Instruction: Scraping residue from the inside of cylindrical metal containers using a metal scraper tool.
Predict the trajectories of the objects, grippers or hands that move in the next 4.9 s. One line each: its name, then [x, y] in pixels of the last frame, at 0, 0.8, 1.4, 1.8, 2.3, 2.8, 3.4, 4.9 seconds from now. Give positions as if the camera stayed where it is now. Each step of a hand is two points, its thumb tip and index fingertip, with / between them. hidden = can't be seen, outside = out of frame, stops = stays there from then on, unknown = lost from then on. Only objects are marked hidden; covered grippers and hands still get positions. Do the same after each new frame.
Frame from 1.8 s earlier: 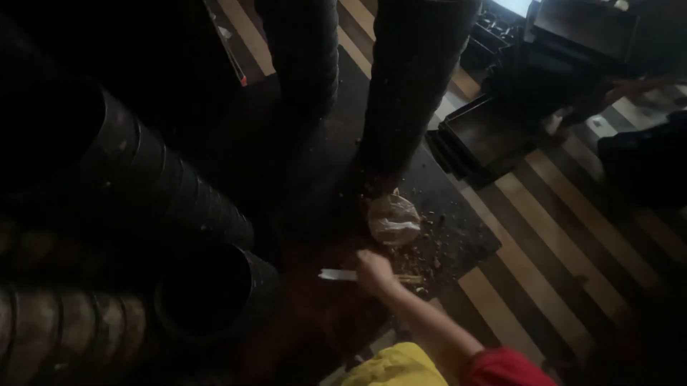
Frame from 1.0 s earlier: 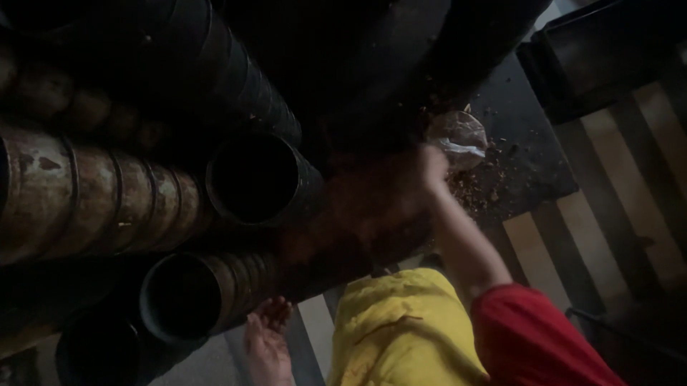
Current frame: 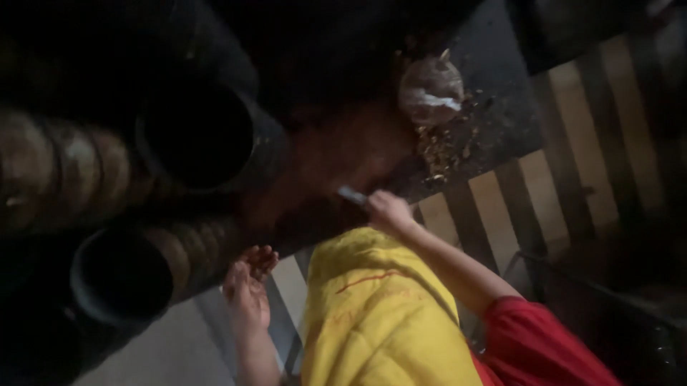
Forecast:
long metal scraper: [360, 198] [456, 94] [457, 143] [481, 141] [451, 117] [499, 161] [521, 136] [403, 131]
round black metal pan: hidden hidden hidden hidden hidden outside [469, 18] [394, 123]
left hand: [238, 264]/[253, 249] [455, 140]/[445, 123] [433, 95]/[429, 96] [426, 91]/[418, 69] [411, 111]/[414, 78] outside [427, 22]/outside [386, 145]/[378, 114]
right hand: [376, 212]/[375, 203] [466, 141]/[453, 151] [474, 177]/[474, 200] [495, 181]/[489, 187] [467, 149]/[469, 147] [502, 184]/[503, 179] [513, 172]/[509, 162] [420, 149]/[415, 142]

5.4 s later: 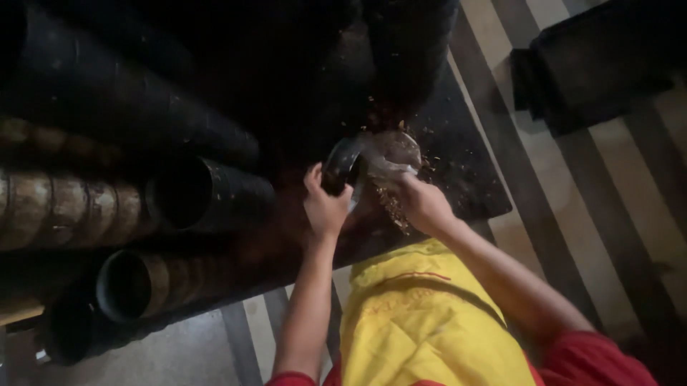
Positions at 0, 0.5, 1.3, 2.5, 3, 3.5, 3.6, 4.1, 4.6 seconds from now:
long metal scraper: [381, 168] [390, 171] [382, 176] [370, 172] [370, 176] [383, 149] [417, 134] [382, 203] [455, 188]
round black metal pan: [346, 172] [354, 183] [342, 193] [346, 185] [344, 186] [347, 164] [334, 164] [342, 167] [309, 174]
left hand: [345, 183]/[318, 165] [357, 188]/[336, 140] [329, 192]/[302, 164] [336, 191]/[328, 164] [339, 188]/[325, 169] [347, 181]/[325, 168] [346, 181]/[324, 168] [301, 189]/[306, 175] [252, 190]/[254, 186]
right hand: [401, 187]/[402, 182] [410, 188]/[415, 186] [406, 190]/[408, 189] [386, 192]/[386, 185] [384, 203]/[384, 196] [393, 160]/[391, 164] [395, 157]/[394, 163] [387, 213]/[400, 229] [453, 198]/[459, 207]

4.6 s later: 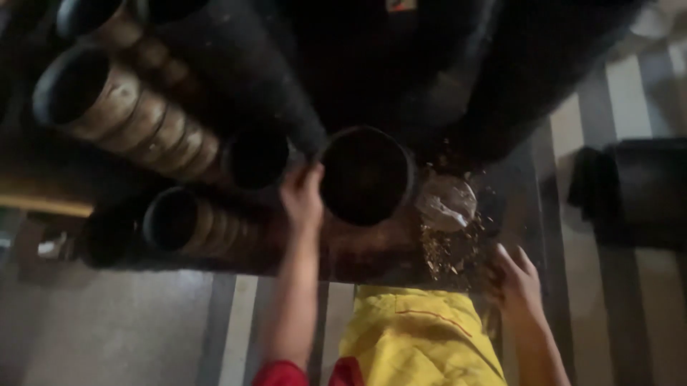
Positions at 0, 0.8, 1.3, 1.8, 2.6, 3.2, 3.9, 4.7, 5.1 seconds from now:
long metal scraper: [505, 238] [503, 205] outside [411, 216] [409, 208] [408, 217] [409, 217] [416, 201] [443, 204]
round black metal pan: [365, 176] [241, 148] [248, 151] stops
round black metal pan: hidden outside outside [381, 215] [388, 212] [391, 211] [390, 209] [387, 211] [413, 202]
left hand: [310, 171]/[310, 168] [205, 156]/[200, 167] [427, 245]/[430, 238] [381, 193]/[382, 172] [379, 215]/[378, 180] [382, 207]/[385, 183] [381, 211]/[382, 185] [375, 218]/[367, 206] [389, 214]/[373, 209]
right hand: [499, 247]/[502, 257] [498, 232]/[494, 227] [547, 48]/[564, 33] [426, 245]/[424, 218] [416, 226]/[418, 221] [419, 226]/[420, 222] [416, 231]/[418, 227] [411, 239]/[416, 237] [443, 212]/[437, 215]

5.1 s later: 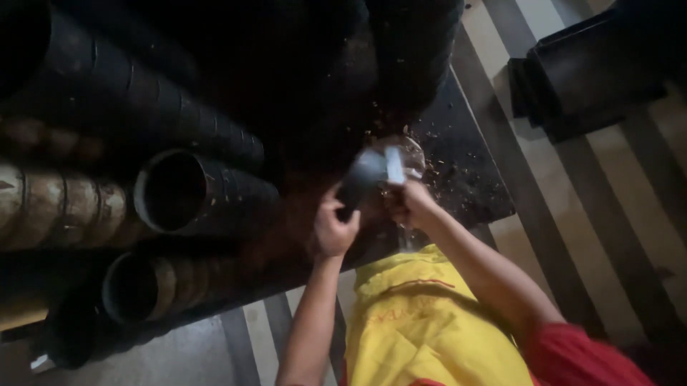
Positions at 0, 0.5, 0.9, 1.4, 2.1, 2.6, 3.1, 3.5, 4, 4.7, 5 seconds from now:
long metal scraper: [395, 172] [423, 137] [402, 175] [409, 156] [387, 205] [445, 175] [425, 177] outside [392, 175] [376, 185] [381, 184]
round black metal pan: [361, 182] [341, 179] [357, 185] [351, 170] [354, 191] [300, 180] [167, 202] [151, 201] stops
round black metal pan: hidden hidden outside outside outside outside outside outside [356, 186] [356, 203] [349, 197]
left hand: [344, 202]/[326, 203] [312, 193]/[295, 188] [331, 195]/[321, 183] [325, 195]/[314, 189] [352, 189]/[363, 176] [251, 209]/[255, 194] [139, 235]/[141, 240] [211, 238]/[209, 235] [339, 177]/[335, 152] [343, 194]/[339, 172] [341, 201]/[339, 171]
right hand: [399, 179]/[394, 184] [411, 169]/[409, 175] [436, 186]/[441, 179] [421, 174]/[417, 178] [409, 219]/[409, 212] [454, 207]/[452, 194] [443, 200]/[442, 195] [419, 32]/outside [404, 207]/[405, 185] [390, 201]/[389, 194] [392, 200]/[395, 193]

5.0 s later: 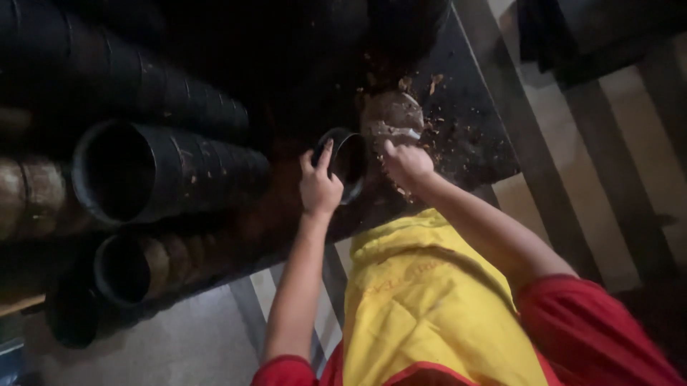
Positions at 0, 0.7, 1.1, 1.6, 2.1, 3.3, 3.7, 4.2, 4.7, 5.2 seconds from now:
long metal scraper: [376, 152] [370, 197] [377, 185] [370, 179] [371, 177] [376, 143] [400, 132] [399, 133] [395, 136] [390, 130]
round black metal pan: [340, 166] [345, 163] [344, 162] [342, 169] [338, 173] [317, 166] [316, 172] [316, 171] [317, 171] [312, 167]
left hand: [333, 171]/[329, 139] [332, 160]/[327, 139] [337, 160]/[323, 135] [332, 168]/[325, 144] [330, 174]/[309, 160] [275, 171]/[266, 162] [277, 176]/[269, 163] [278, 173]/[270, 162] [279, 173]/[271, 160] [277, 170]/[267, 155]
right hand: [387, 168]/[390, 161] [387, 194]/[394, 196] [389, 189]/[391, 188] [379, 189]/[383, 176] [385, 181]/[383, 172] [409, 160]/[420, 156] [412, 157]/[418, 151] [411, 155]/[419, 153] [411, 160]/[417, 154] [413, 154]/[421, 148]

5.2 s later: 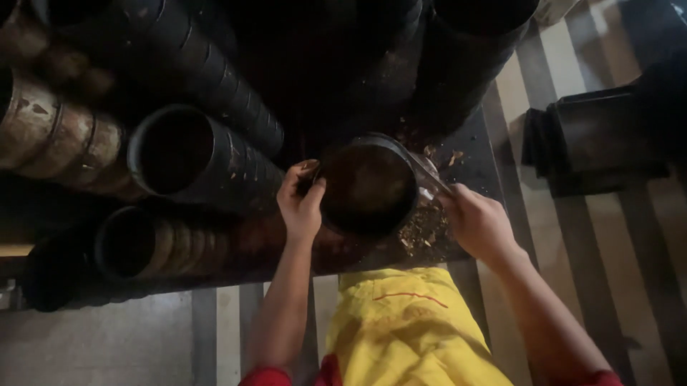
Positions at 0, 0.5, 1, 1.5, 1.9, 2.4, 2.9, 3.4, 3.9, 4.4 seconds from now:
long metal scraper: [429, 175] [472, 199] [487, 184] [465, 34] [418, 197] [418, 196] [405, 221] [380, 201] [381, 209] [387, 216]
round black metal pan: [366, 187] [331, 190] [168, 150] [160, 146] stops
round black metal pan: [483, 11] [483, 11] [483, 11] [461, 30] [388, 177] [386, 204] [359, 208] [360, 201] [366, 204] [371, 211]
left hand: [319, 183]/[314, 167] [306, 185]/[299, 174] [129, 168]/[131, 183] [339, 218]/[335, 199] [384, 195]/[362, 163] [373, 214]/[368, 182] [352, 206]/[342, 185] [345, 201]/[345, 177] [353, 194]/[347, 173] [358, 216]/[345, 195]
right hand: [445, 200]/[453, 197] [481, 200]/[477, 211] [481, 192]/[476, 195] [456, 79]/[468, 70] [431, 227]/[433, 210] [433, 221]/[429, 213] [419, 243]/[413, 220] [387, 220]/[386, 211] [386, 221]/[387, 216] [393, 228]/[396, 214]

